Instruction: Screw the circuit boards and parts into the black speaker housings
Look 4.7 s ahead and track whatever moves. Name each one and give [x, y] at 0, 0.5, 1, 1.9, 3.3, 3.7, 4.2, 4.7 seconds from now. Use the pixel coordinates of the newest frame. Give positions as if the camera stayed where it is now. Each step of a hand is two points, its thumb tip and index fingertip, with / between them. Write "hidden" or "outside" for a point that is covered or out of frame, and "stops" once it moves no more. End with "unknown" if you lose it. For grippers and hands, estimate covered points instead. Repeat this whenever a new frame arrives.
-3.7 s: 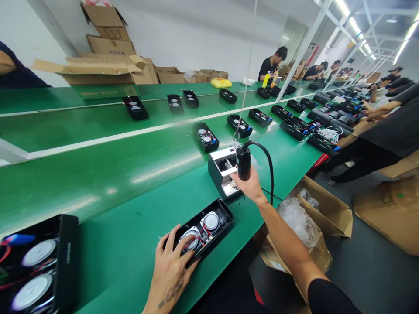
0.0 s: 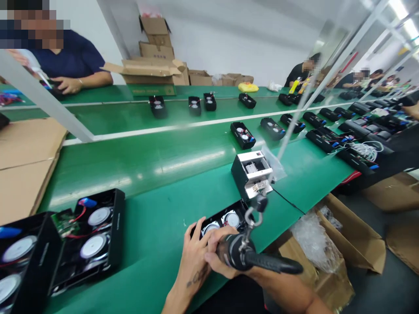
black electric screwdriver: [232, 250] [287, 179] [275, 183] stops
black speaker housing: [219, 225] [216, 188] [213, 151] [209, 149] stops
black speaker housing: [93, 235] [93, 235] [93, 235] [93, 244] [210, 234] [210, 235] [215, 228] [214, 225]
right hand: [206, 261]/[213, 245] [273, 184]/[285, 177] [259, 206]/[254, 208] [223, 210]/[223, 195] [220, 248]/[215, 253] [222, 253]/[216, 260] [214, 247]/[209, 243] [208, 241]/[199, 233]

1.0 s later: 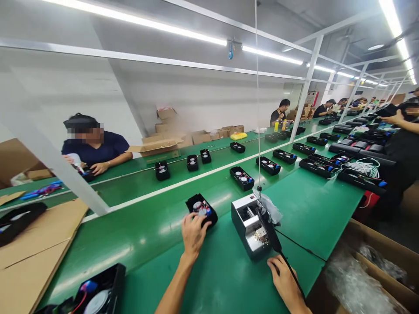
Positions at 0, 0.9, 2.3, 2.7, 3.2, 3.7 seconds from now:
black speaker housing: [98, 295] outside [203, 306] [205, 308] [210, 299] [206, 296]
left hand: [205, 222]/[207, 219] outside outside outside outside outside
right hand: [270, 259]/[267, 262] [227, 272]/[224, 251] outside outside outside outside/[205, 312]

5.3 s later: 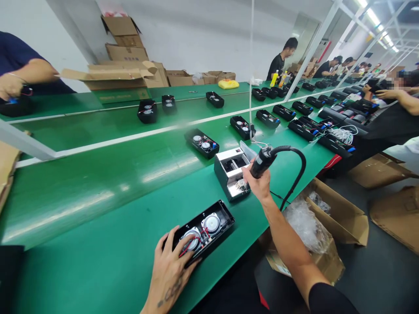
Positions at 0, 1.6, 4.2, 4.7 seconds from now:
black electric screwdriver: [261, 163] [243, 183] [247, 212] [252, 200]
black speaker housing: [202, 234] [187, 245] [189, 235] [185, 235]
left hand: [196, 252]/[193, 255] [200, 253]/[196, 255] [205, 248]/[208, 247] [207, 249]/[209, 248]
right hand: [241, 167]/[247, 169] [226, 196]/[231, 185] [218, 222]/[223, 207] unknown

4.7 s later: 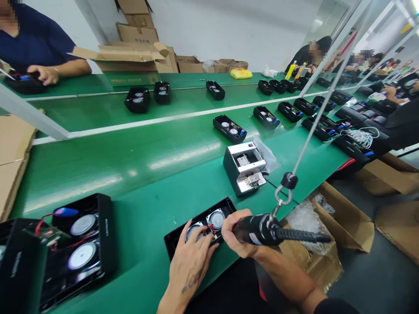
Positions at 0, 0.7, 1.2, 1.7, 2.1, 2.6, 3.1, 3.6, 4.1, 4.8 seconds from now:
black electric screwdriver: [269, 197] [272, 185] [261, 177] stops
black speaker housing: [203, 229] [197, 247] [177, 139] [155, 139] stops
black speaker housing: [80, 244] [80, 244] [80, 244] [38, 265] [102, 262] [199, 238] [195, 236] [202, 232] [204, 230] [203, 227]
left hand: [214, 240]/[216, 239] [178, 220]/[183, 217] [176, 144]/[171, 144] [114, 262]/[103, 247] [156, 251]/[157, 237] [162, 264]/[167, 261] [188, 257]/[187, 249] [195, 251]/[202, 242] [198, 248]/[204, 238] [199, 239]/[188, 239]

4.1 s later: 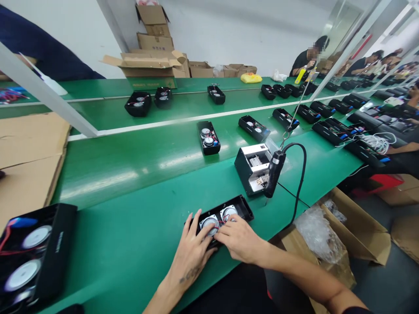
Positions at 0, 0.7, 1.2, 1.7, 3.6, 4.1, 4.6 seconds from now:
black electric screwdriver: [274, 174] [274, 174] [274, 174] [273, 171] [232, 231] [296, 189] [288, 157]
left hand: [211, 240]/[217, 232] [213, 231]/[202, 231] [214, 232]/[206, 232] [213, 243]/[211, 244] [216, 232]/[223, 223] [211, 238]/[212, 238] [227, 236]/[223, 228]
right hand: [224, 240]/[217, 240] [217, 229]/[204, 218] [216, 228]/[203, 222] [267, 175]/[274, 169] [206, 242]/[213, 232] [258, 190]/[265, 182] [265, 166]/[271, 163]

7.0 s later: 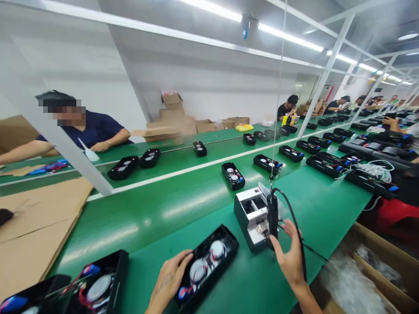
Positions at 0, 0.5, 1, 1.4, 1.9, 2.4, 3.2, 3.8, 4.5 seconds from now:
black electric screwdriver: [273, 216] [269, 225] stops
black speaker housing: [206, 264] [182, 195] [181, 202] stops
black speaker housing: [100, 283] [100, 283] outside outside [209, 301] [208, 298] [212, 298] [214, 298] [215, 289]
green circuit board: hidden hidden [71, 297] outside outside [212, 290] hidden hidden hidden
left hand: [190, 251]/[193, 250] [186, 200]/[181, 196] outside outside/[212, 292] outside outside outside outside [212, 311]/[202, 312]

